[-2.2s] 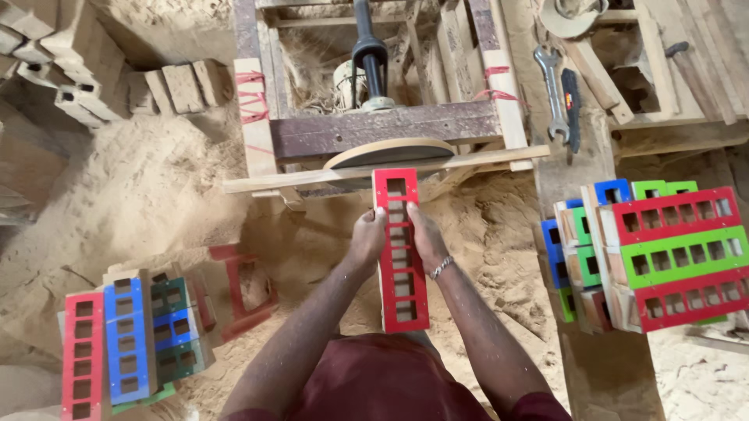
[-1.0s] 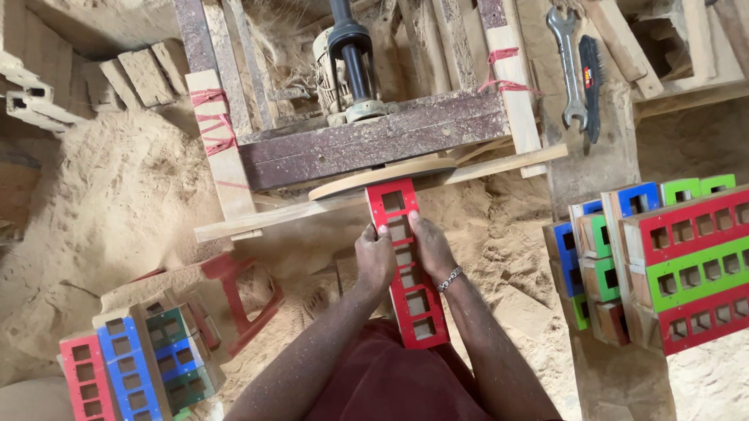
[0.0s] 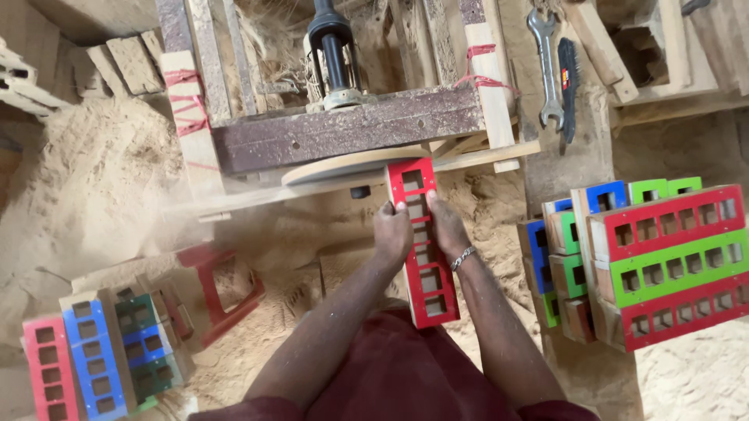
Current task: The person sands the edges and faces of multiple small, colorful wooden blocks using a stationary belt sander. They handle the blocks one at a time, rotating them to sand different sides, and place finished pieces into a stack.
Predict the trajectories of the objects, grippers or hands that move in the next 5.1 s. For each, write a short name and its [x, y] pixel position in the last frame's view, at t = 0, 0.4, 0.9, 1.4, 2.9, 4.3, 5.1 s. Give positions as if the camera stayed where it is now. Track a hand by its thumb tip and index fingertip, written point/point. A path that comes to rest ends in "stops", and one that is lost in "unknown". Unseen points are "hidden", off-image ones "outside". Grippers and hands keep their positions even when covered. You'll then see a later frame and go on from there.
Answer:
red-faced wooden block with square holes: [421, 243] [439, 276] [366, 269] [342, 259] [486, 316] [294, 221] [331, 192]
left hand: [399, 205]/[407, 210] [422, 276]/[419, 248] [342, 229]/[357, 230] [324, 222]/[330, 222] [469, 348]/[454, 304] [254, 242]/[248, 228] [299, 211]/[289, 197]
right hand: [434, 193]/[417, 200] [459, 265]/[443, 246] [375, 222]/[359, 227] [341, 218]/[335, 218] [501, 331]/[469, 287] [383, 206]/[373, 221] [422, 174]/[406, 190]

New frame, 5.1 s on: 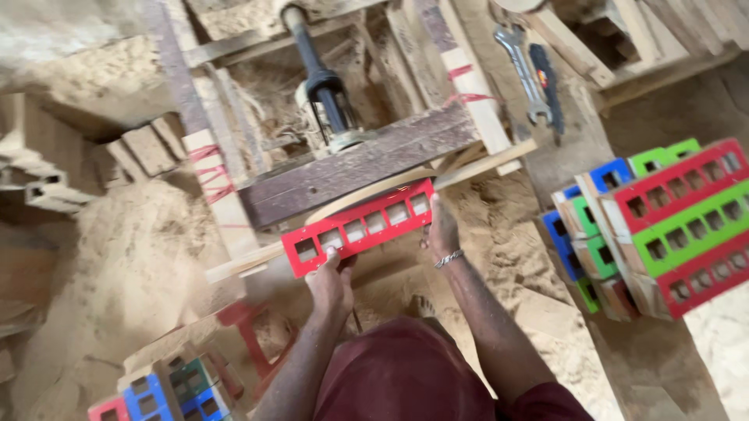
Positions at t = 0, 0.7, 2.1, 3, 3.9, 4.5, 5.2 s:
red-faced wooden block with square holes: [358, 228] [431, 196] [332, 233] [447, 194] [464, 311] [398, 284] [418, 270]
left hand: [333, 250]/[322, 239] [413, 218]/[404, 208] [299, 255]/[300, 247] [419, 214]/[421, 219] [450, 331]/[431, 287] [370, 253]/[388, 256] [395, 239]/[406, 241]
right hand: [438, 196]/[426, 214] [507, 164]/[494, 185] [405, 203]/[399, 225] [519, 165]/[505, 176] [471, 333]/[479, 290] [399, 241]/[385, 253] [422, 228]/[411, 243]

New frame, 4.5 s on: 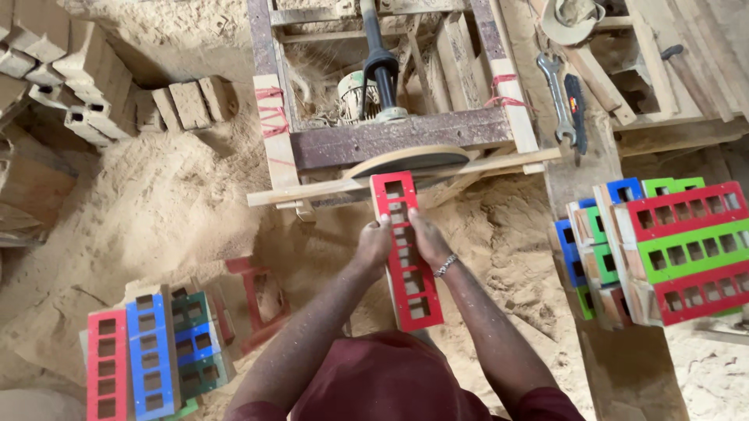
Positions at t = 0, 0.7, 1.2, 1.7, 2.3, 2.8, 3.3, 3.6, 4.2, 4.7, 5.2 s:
red-faced wooden block with square holes: [406, 250] [426, 242] [466, 239] [492, 251] [377, 231] [329, 192] [375, 186] [418, 182] [487, 175] [470, 251] [377, 196]
left hand: [386, 214]/[401, 222] [412, 208]/[420, 212] [452, 204]/[457, 210] [475, 237]/[468, 219] [336, 243]/[332, 238] [297, 202]/[299, 198] [345, 198]/[339, 193] [391, 193]/[387, 189] [464, 183]/[461, 181] [424, 267]/[413, 243] [339, 210]/[345, 206]
right hand: [414, 210]/[398, 221] [437, 204]/[423, 218] [478, 201]/[462, 218] [498, 223]/[485, 225] [456, 225]/[434, 238] [404, 179]/[395, 200] [452, 172]/[442, 190] [496, 166]/[486, 186] [562, 158]/[545, 173] [573, 263]/[533, 235] [450, 183]/[443, 198]

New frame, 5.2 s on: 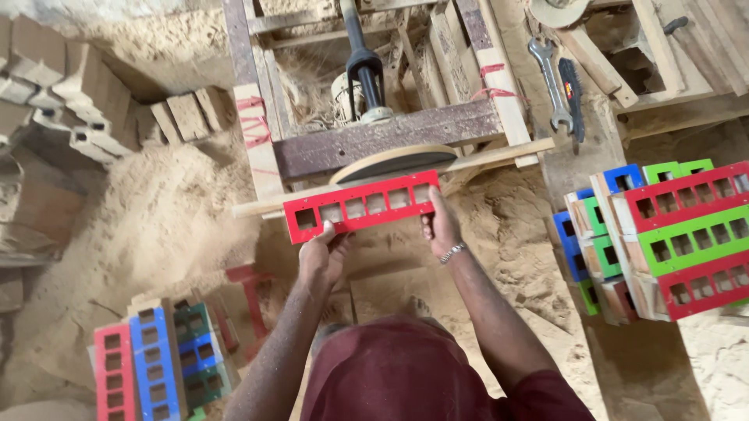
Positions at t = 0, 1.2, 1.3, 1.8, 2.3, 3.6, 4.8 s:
red-faced wooden block with square holes: [363, 207] [519, 177] [552, 209] [645, 314] [618, 340] [369, 193] outside
left hand: [326, 224]/[333, 219] [422, 207]/[425, 199] [416, 234]/[422, 222] [406, 270]/[432, 287] [421, 274]/[431, 296] [340, 194]/[346, 196] [601, 228]/[613, 232]
right hand: [435, 188]/[429, 204] [547, 172]/[536, 187] [546, 209]/[541, 209] [505, 312]/[534, 281] [518, 348]/[550, 304] [427, 174]/[419, 181] outside

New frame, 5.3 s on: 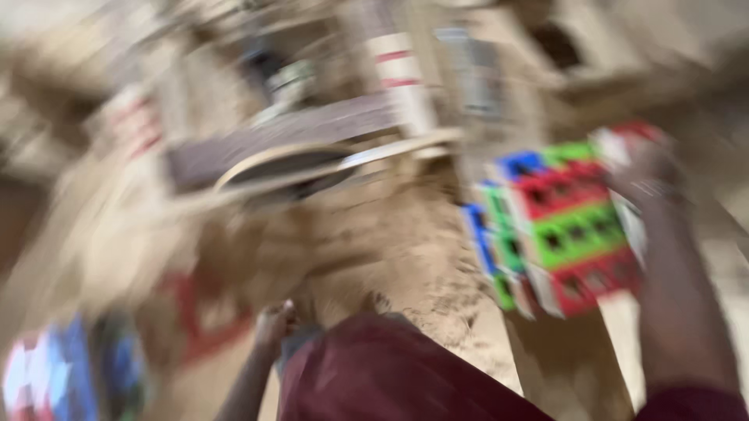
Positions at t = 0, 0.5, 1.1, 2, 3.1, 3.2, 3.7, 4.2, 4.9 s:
red-faced wooden block with square holes: [623, 175] hidden hidden [646, 184] stops
blue-faced wooden block with square holes: [70, 372] [70, 372] [63, 329] [279, 284] [210, 195] [219, 190] [297, 169] [364, 160] [331, 257]
left hand: [294, 300]/[299, 306] [188, 353]/[167, 360] [91, 324]/[72, 340] [265, 295]/[279, 302] [186, 210]/[188, 211] [195, 207]/[198, 208] [268, 189]/[273, 190] [337, 177]/[340, 181] [285, 275]/[290, 266]

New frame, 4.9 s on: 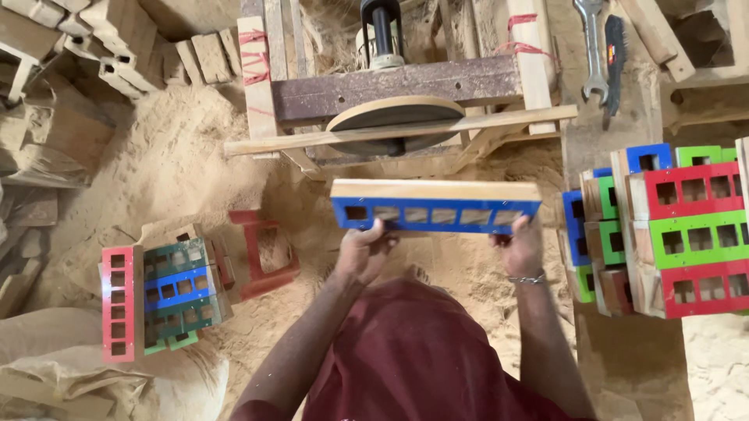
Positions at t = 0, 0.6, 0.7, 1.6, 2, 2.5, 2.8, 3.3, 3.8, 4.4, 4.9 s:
blue-faced wooden block with square holes: [435, 208] [375, 212] [365, 199] [363, 129] [465, 130] [477, 186] [438, 225] [376, 208] [373, 190] [417, 185] [454, 181]
left hand: [381, 220]/[385, 212] [315, 220]/[315, 194] [309, 207]/[313, 188] [330, 140]/[332, 139] [432, 139]/[435, 145] [421, 227]/[419, 220] [408, 235]/[418, 211] [362, 180]/[373, 177] [356, 154]/[369, 161] [402, 151]/[410, 155] [439, 151]/[443, 159]
right hand: [530, 217]/[505, 211] [463, 239]/[450, 203] [452, 220]/[437, 199] [437, 113]/[431, 140] [542, 115]/[533, 133] [532, 172]/[546, 173] [435, 225]/[458, 200] [392, 169]/[378, 172] [383, 146]/[370, 158] [434, 146]/[420, 156] [471, 143]/[452, 155]

